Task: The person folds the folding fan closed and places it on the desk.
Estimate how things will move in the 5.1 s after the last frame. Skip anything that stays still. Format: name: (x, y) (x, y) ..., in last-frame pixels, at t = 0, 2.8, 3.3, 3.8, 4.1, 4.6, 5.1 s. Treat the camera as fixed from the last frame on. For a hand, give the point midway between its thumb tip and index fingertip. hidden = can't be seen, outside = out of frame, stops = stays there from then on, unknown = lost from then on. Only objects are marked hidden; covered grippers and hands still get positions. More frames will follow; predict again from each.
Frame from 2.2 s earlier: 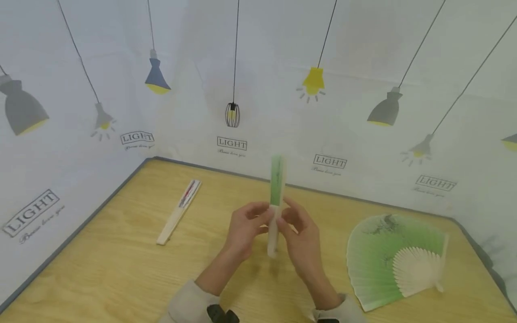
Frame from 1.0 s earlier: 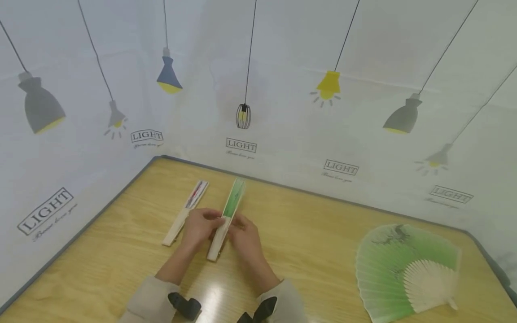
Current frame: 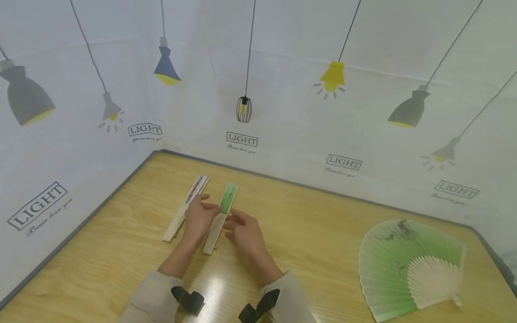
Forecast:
green folding fan: (410, 266) (401, 257) (384, 225) (365, 215) (360, 209) (347, 207) (341, 207)
left hand: (218, 198) (364, 301) (359, 275) (332, 239) (324, 232) (311, 227) (304, 225)

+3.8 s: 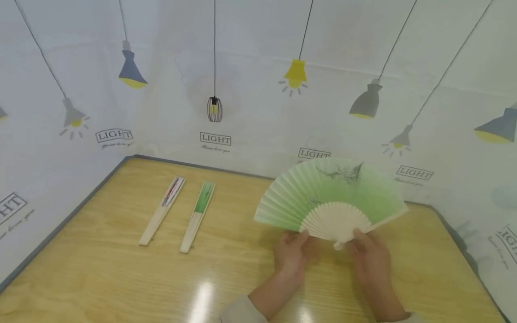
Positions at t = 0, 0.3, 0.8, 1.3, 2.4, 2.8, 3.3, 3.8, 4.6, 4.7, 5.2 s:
green folding fan: (333, 203) (328, 198) (317, 197) (312, 197) (311, 200) (311, 202) (311, 203) stops
left hand: (304, 227) (297, 222) (285, 218) (279, 217) (280, 215) stops

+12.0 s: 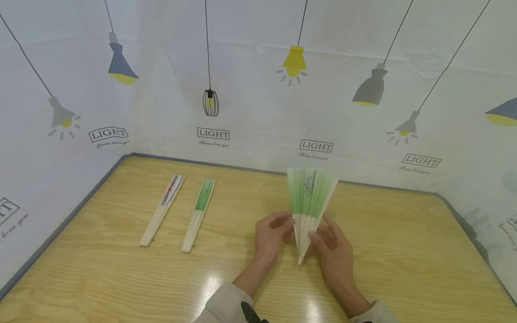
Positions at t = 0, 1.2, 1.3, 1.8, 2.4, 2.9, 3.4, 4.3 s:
green folding fan: (308, 214) (309, 216) (309, 216) (309, 219) (307, 220) (307, 221) (307, 222) (300, 222)
right hand: (314, 218) (312, 220) (312, 220) (310, 221) (307, 222) (304, 225) (307, 223) (301, 219)

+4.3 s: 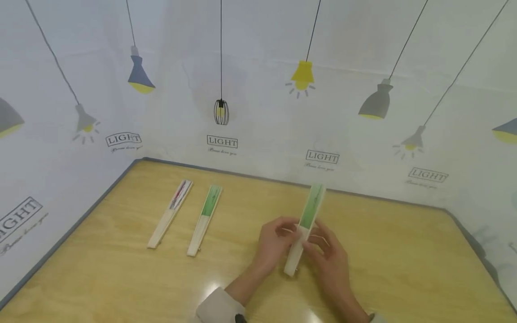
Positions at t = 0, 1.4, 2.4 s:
green folding fan: (305, 230) (236, 224) (236, 226)
left hand: (299, 223) (236, 218) (234, 211)
right hand: (306, 227) (241, 223) (243, 222)

